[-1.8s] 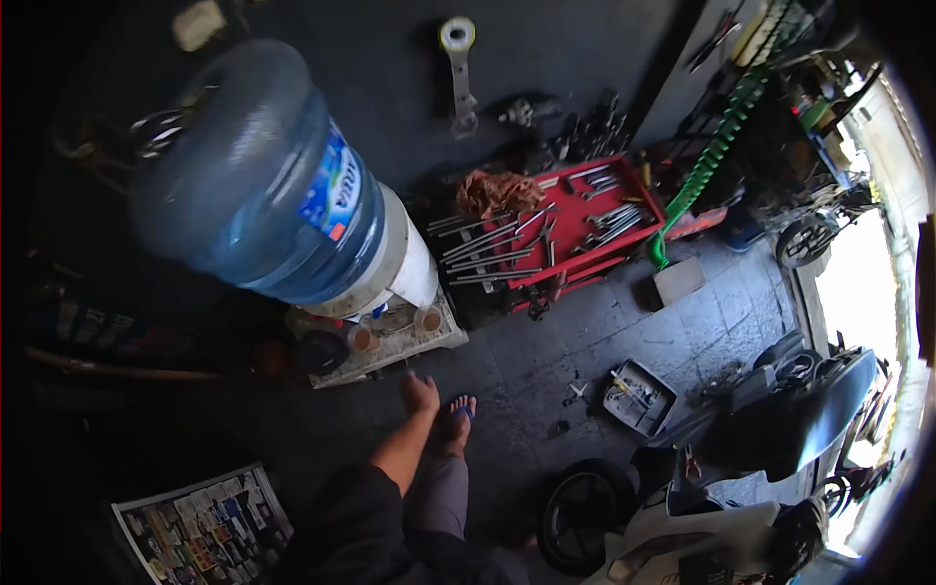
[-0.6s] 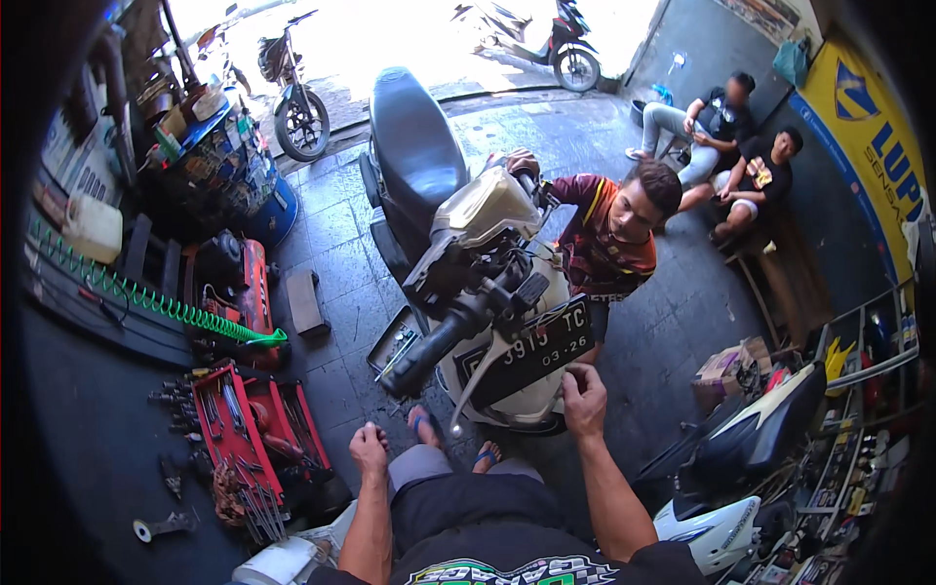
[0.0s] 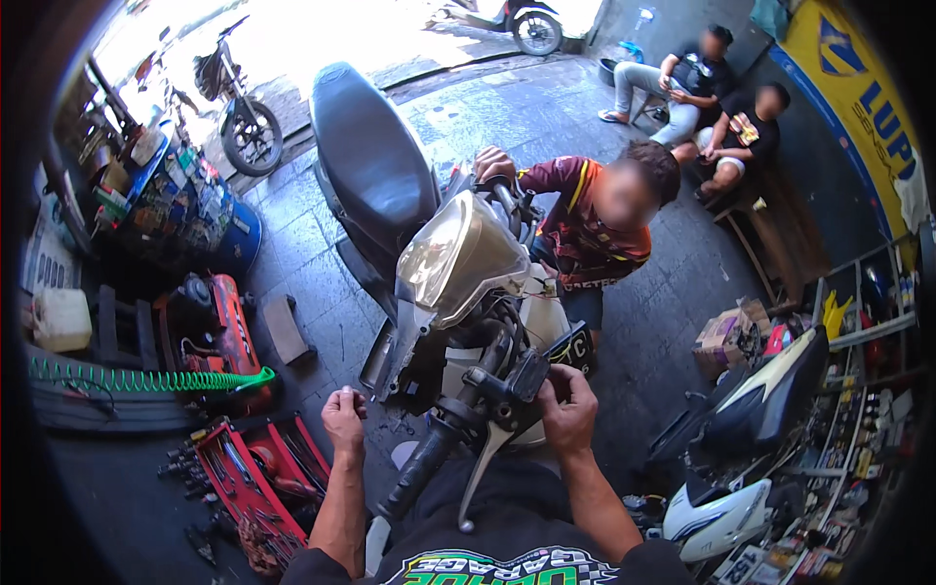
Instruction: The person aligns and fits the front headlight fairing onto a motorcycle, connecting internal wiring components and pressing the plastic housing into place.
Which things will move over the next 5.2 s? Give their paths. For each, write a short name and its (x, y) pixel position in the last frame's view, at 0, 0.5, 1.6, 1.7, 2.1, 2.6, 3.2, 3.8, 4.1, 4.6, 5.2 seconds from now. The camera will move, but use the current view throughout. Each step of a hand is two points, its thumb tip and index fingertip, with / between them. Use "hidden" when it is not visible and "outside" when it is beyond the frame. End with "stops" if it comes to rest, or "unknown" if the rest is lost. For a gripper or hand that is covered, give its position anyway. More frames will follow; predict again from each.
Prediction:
wiring bundle with plastic connectors: (534, 288) (534, 288) (534, 288) (534, 288) (534, 288) (534, 288) (521, 303) (509, 292) (520, 285) (534, 296) (531, 298)
left hand: (347, 387)/(359, 398) (385, 417)/(399, 429) (421, 422)/(421, 421) (430, 420)/(427, 415) (456, 421)/(442, 403) (462, 412)/(455, 400) (423, 410)/(418, 409) (405, 408)/(408, 417) (403, 413)/(408, 418) (307, 395)/(322, 401) (480, 305)/(475, 287)
right hand: (543, 378)/(552, 367) (557, 359)/(558, 352) (514, 347)/(523, 336) (511, 348)/(519, 339) (512, 345)/(513, 339) (504, 345)/(499, 350) (525, 331)/(517, 326) (512, 298)/(506, 291) (526, 284)/(520, 288) (545, 293)/(537, 292) (541, 293)/(530, 286)

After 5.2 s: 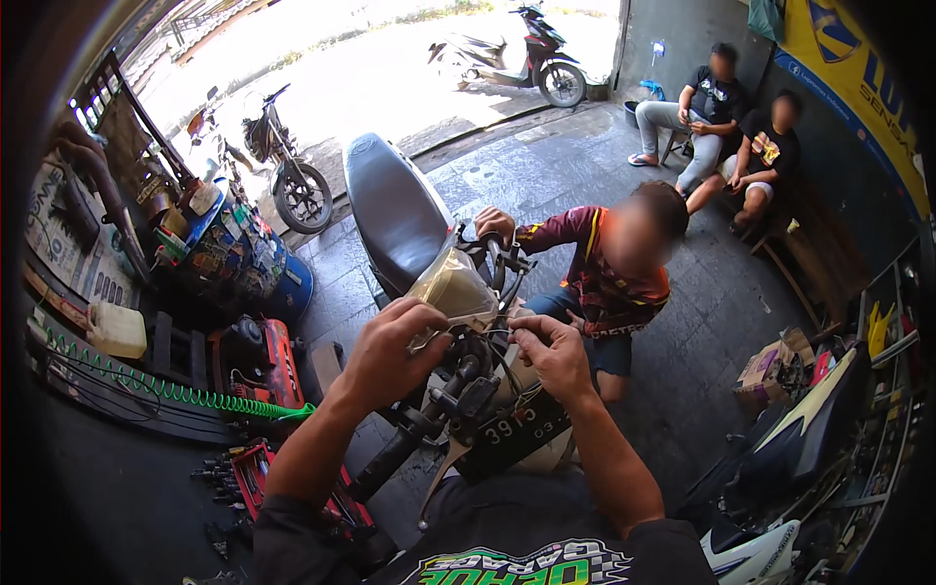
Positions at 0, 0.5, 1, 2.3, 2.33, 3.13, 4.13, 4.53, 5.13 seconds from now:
black fairing with yellowed clear lens: (446, 292) (447, 280) (457, 286) (461, 286) (462, 285) (434, 318) stops
wiring bundle with plastic connectors: (502, 335) (503, 325) (525, 392) (518, 403) (518, 403) (521, 410) (505, 409) (502, 410) (519, 401)
left hand: (443, 336)/(440, 322) (482, 329)/(484, 316) (469, 316)/(468, 305) (464, 330)/(462, 319) (464, 332)/(463, 321) (533, 518)/(545, 506) (514, 425)/(514, 418) (509, 422)/(501, 405) (517, 421)/(509, 414)
right hand: (517, 331)/(510, 326) (517, 330)/(510, 318) (544, 413)/(532, 394) (516, 416)/(521, 401) (515, 415)/(520, 402) (524, 413)/(516, 408) (507, 400)/(512, 412) (500, 401)/(503, 411) (514, 400)/(512, 408)

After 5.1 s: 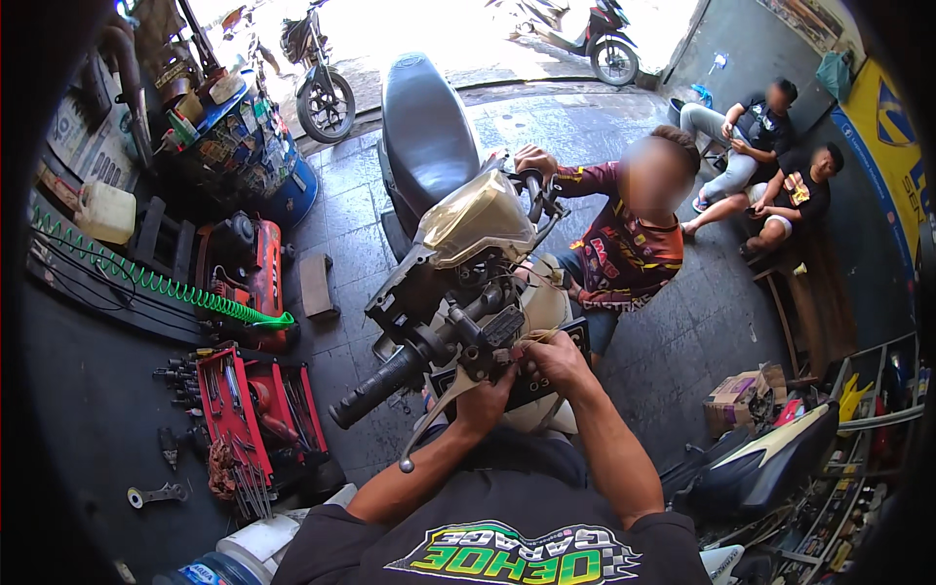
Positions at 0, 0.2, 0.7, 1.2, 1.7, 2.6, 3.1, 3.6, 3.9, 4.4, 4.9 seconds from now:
wiring bundle with plastic connectors: (521, 345) (522, 344) (523, 343) (522, 343) (524, 343) (531, 337) (538, 324) (542, 321) (534, 323) (531, 299) (513, 286)
left hand: (514, 365)/(507, 356) (515, 365)/(509, 355) (519, 364)/(513, 353) (520, 358)/(513, 349) (507, 361)/(503, 356) (501, 360)/(503, 348) (517, 358)/(522, 352) (560, 453)/(567, 441) (537, 420)/(538, 383) (530, 318)/(523, 297) (455, 265)/(457, 255)
right hand: (518, 342)/(513, 350) (518, 341)/(514, 350) (526, 329)/(520, 344) (524, 331)/(519, 343) (524, 335)/(520, 342) (534, 334)/(538, 331) (542, 353)/(535, 337) (537, 342)/(534, 332) (526, 346)/(524, 332) (518, 330)/(519, 314) (531, 333)/(528, 323)

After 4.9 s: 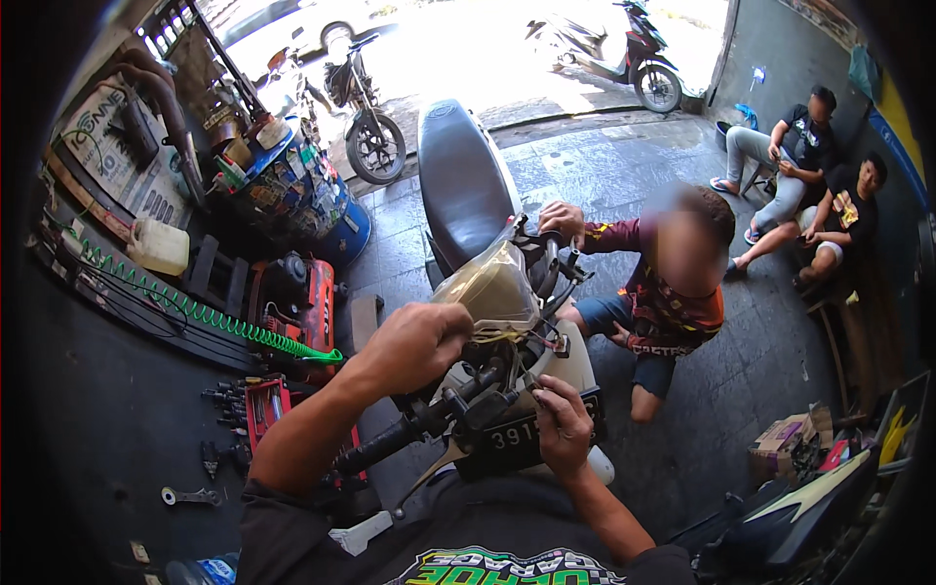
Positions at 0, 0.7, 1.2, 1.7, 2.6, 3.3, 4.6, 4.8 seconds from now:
wiring bundle with plastic connectors: (521, 358) (479, 332) (481, 338) (487, 329) (498, 334) stops
left hand: (459, 340)/(463, 330) (454, 328)/(463, 315) (464, 337)/(473, 324) (374, 371)/(382, 356) (426, 397)/(436, 373) stops
right hand: (541, 401)/(538, 392) (485, 371)/(473, 356) (469, 382)/(455, 374) (455, 392)/(454, 385) (460, 391)/(458, 388) (453, 392)/(462, 387) stops

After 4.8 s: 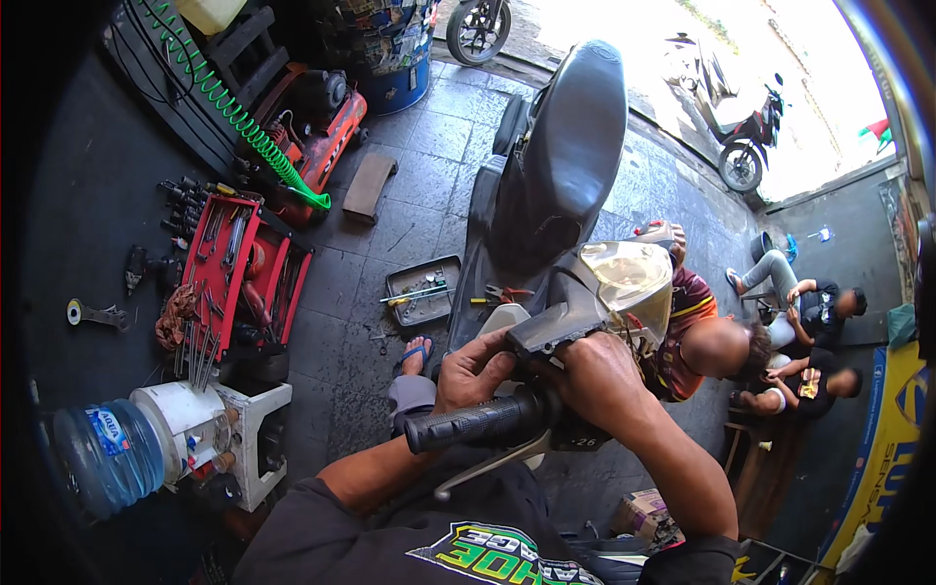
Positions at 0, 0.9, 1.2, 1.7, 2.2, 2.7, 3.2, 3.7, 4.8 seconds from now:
black fairing with yellowed clear lens: (605, 295) (608, 294) (622, 304) (651, 302) (646, 297) (652, 300) (627, 315) (617, 314) (629, 308)
wiring bundle with plastic connectors: (622, 333) (640, 332) (646, 363) (636, 424) (624, 424) (640, 425) (651, 421) (651, 424) (645, 409)
left hand: (511, 356)/(519, 331) (499, 337)/(515, 328) (494, 339)/(494, 325) (466, 310)/(470, 309) (467, 297)/(466, 309) (468, 292)/(473, 306) (458, 277)/(479, 303) (458, 268)/(475, 290) (481, 281)/(488, 306)
right hand: (540, 367)/(552, 358) (581, 367)/(591, 359) (661, 370)/(660, 362) (633, 451)/(635, 421) (636, 442)/(636, 416) (645, 442)/(644, 417) (640, 434)/(636, 408) (652, 428)/(638, 410) (652, 420)/(648, 408)

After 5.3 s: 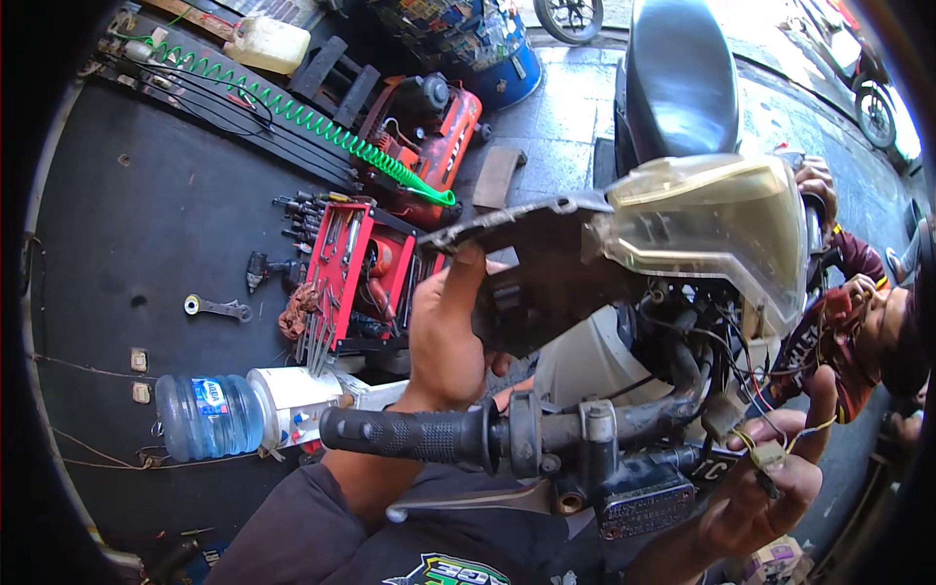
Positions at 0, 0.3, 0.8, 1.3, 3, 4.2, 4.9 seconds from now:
black fairing with yellowed clear lens: (658, 237) (661, 236) (657, 223) (670, 231) (683, 229) (690, 232) (677, 229)
wiring bundle with plastic connectors: (769, 439) (752, 441) (754, 419) (759, 417) (702, 283) (706, 344) (681, 303)
left hand: (465, 231)/(522, 280) (451, 230)/(512, 280) (459, 240)/(508, 276) (459, 244)/(514, 283) (499, 249)/(553, 275) (537, 267)/(562, 313) (542, 275)/(568, 309)
right hand: (764, 480)/(769, 459) (739, 483)/(760, 454) (738, 469)/(753, 455) (744, 487)/(766, 465) (676, 376)/(678, 356) (718, 383)/(718, 315) (678, 377)/(668, 325)

